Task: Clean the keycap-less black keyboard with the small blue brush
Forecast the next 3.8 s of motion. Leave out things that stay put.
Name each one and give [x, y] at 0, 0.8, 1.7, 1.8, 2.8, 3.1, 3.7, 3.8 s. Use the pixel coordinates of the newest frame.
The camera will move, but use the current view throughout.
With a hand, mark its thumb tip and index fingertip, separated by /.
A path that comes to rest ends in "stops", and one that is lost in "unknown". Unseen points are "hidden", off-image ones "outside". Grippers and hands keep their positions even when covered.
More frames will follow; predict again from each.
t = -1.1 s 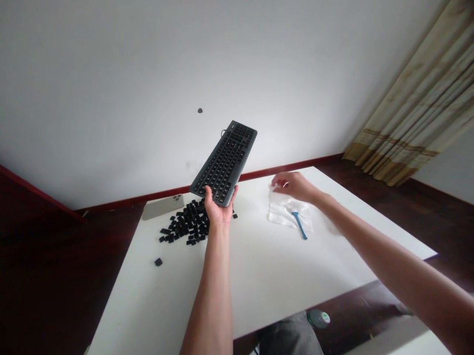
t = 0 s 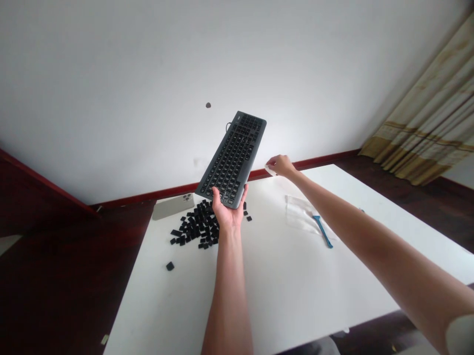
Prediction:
black keyboard without keycaps: [233, 159] [232, 158] [250, 158] [263, 160] [268, 181] [248, 188] [243, 195] [243, 195]
crumpled white wipe: [270, 170] [277, 172] [369, 197] [369, 197] [367, 193] stops
left hand: [212, 184]/[221, 175] [212, 184]/[221, 175] [225, 180]/[234, 174] [232, 180]/[242, 175] [191, 193]/[216, 190] [167, 195]/[191, 189] [158, 194]/[181, 186] [157, 194]/[181, 186]
right hand: [260, 174]/[260, 171] [272, 173]/[270, 170] [350, 157]/[353, 150] [336, 165]/[337, 162] [328, 165]/[312, 171] [308, 174]/[295, 179] [299, 180]/[289, 184] [299, 180]/[289, 184]

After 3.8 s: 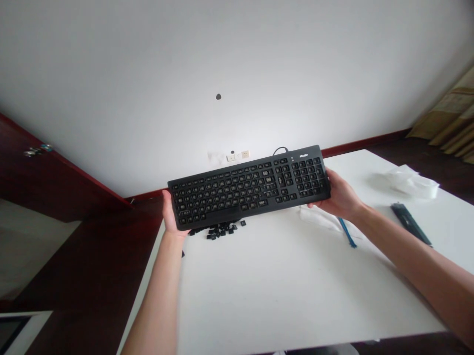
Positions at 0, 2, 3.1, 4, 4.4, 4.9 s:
black keyboard without keycaps: [250, 188] [258, 196] [313, 152] [288, 154] [292, 153] [295, 151]
right hand: [316, 170]/[303, 175] [319, 164]/[307, 173] [341, 154]/[344, 153] [317, 159]/[324, 159] [315, 162]/[316, 161] [318, 162]/[318, 158]

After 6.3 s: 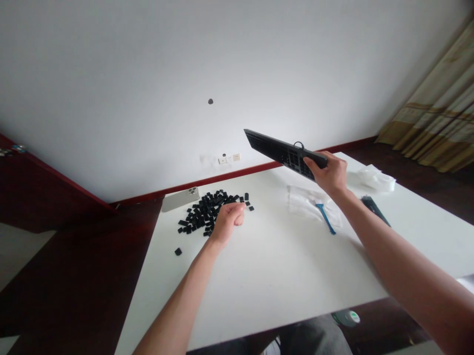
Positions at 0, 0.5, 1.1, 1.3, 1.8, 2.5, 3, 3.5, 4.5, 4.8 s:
black keyboard without keycaps: [284, 154] [280, 157] [272, 172] [275, 164] [276, 170] [275, 172] [275, 166] [274, 171] stops
left hand: [246, 204]/[233, 219] [242, 202]/[236, 193] [228, 196]/[228, 194] [228, 196]/[228, 194] [226, 195]/[227, 194] [223, 194]/[225, 193] stops
right hand: [306, 158]/[308, 158] [300, 163]/[298, 159] [292, 176]/[282, 169] [295, 174]/[282, 167] [296, 176]/[282, 169] [295, 176]/[282, 170] [294, 175]/[282, 168] stops

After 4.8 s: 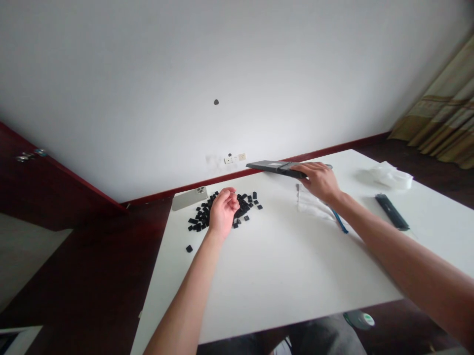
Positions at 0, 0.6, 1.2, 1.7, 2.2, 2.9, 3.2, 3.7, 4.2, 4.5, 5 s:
black keyboard without keycaps: [283, 169] [284, 170] [313, 128] [284, 185] [255, 280] [256, 256] stops
crumpled white wipe: [392, 177] [392, 177] [392, 177] [392, 177] [392, 177] [392, 177] [392, 177] [397, 179] [277, 182] [288, 179] [307, 175]
small oblong black device: [392, 212] [392, 212] [392, 212] [392, 212] [392, 212] [392, 212] [390, 211] [379, 207] stops
left hand: [230, 190]/[234, 191] [231, 190]/[234, 191] [225, 188]/[226, 187] [165, 190]/[190, 171] [158, 269]/[168, 254] [188, 253]/[182, 241] [187, 251]/[184, 240] [165, 239]/[159, 233] [155, 235]/[154, 228] [157, 233]/[156, 228] [161, 233]/[161, 227]
right hand: [301, 173]/[290, 167] [301, 177]/[288, 170] [363, 131]/[374, 124] [414, 182]/[393, 194] [310, 227]/[302, 216] [385, 197]/[372, 192] [396, 200]/[385, 201] [380, 174]/[386, 168] [276, 178]/[276, 173] unknown

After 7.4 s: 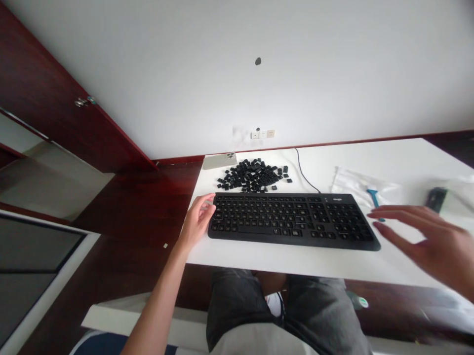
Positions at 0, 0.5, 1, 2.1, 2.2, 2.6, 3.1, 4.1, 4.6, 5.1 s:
black keyboard without keycaps: [290, 219] [294, 218] [290, 218] [297, 224] [296, 220] [296, 215] stops
small blue brush: [375, 199] [375, 199] [375, 199] [375, 199] [375, 199] [375, 199] [374, 189] [397, 163] [349, 129] [315, 156]
left hand: [215, 206]/[216, 196] [223, 232]/[218, 223] [223, 236]/[216, 212] [224, 225]/[223, 219] [226, 219]/[225, 215] [228, 209]/[224, 207] [228, 218]/[217, 200] [244, 229]/[236, 204] [317, 235]/[307, 206] [315, 229]/[312, 209]
right hand: [369, 229]/[362, 223] [302, 239]/[304, 221] [299, 240]/[306, 216] [307, 247]/[313, 229] [306, 244]/[313, 226] [317, 235]/[321, 220] [381, 195]/[375, 192] [416, 170]/[404, 160] [376, 128]/[383, 121] [334, 149]/[337, 147]

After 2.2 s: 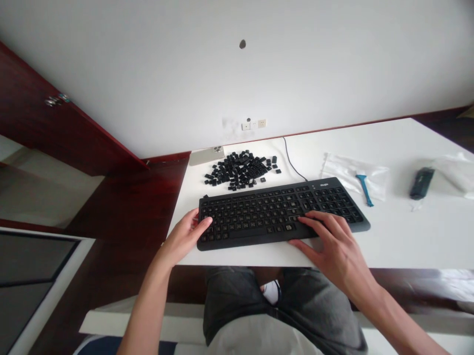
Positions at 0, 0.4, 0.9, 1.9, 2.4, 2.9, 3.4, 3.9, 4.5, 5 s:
small blue brush: [365, 189] [365, 189] [362, 174] [382, 147] [334, 113] [303, 145] [303, 165] [298, 166] [300, 157] [314, 173]
left hand: [211, 217]/[211, 213] [213, 207]/[210, 204] [213, 216]/[203, 197] [231, 226]/[220, 201] [304, 225]/[293, 197] [302, 220]/[298, 200] [182, 159]/[182, 166] [187, 157]/[185, 164] stops
right hand: [293, 236]/[299, 218] [303, 227]/[307, 211] [366, 180]/[361, 178] [399, 152]/[388, 143] [360, 111]/[367, 102] [319, 136]/[322, 134] [306, 148]/[308, 148] [296, 155]/[298, 164] [309, 141]/[306, 152] [308, 151]/[322, 167]

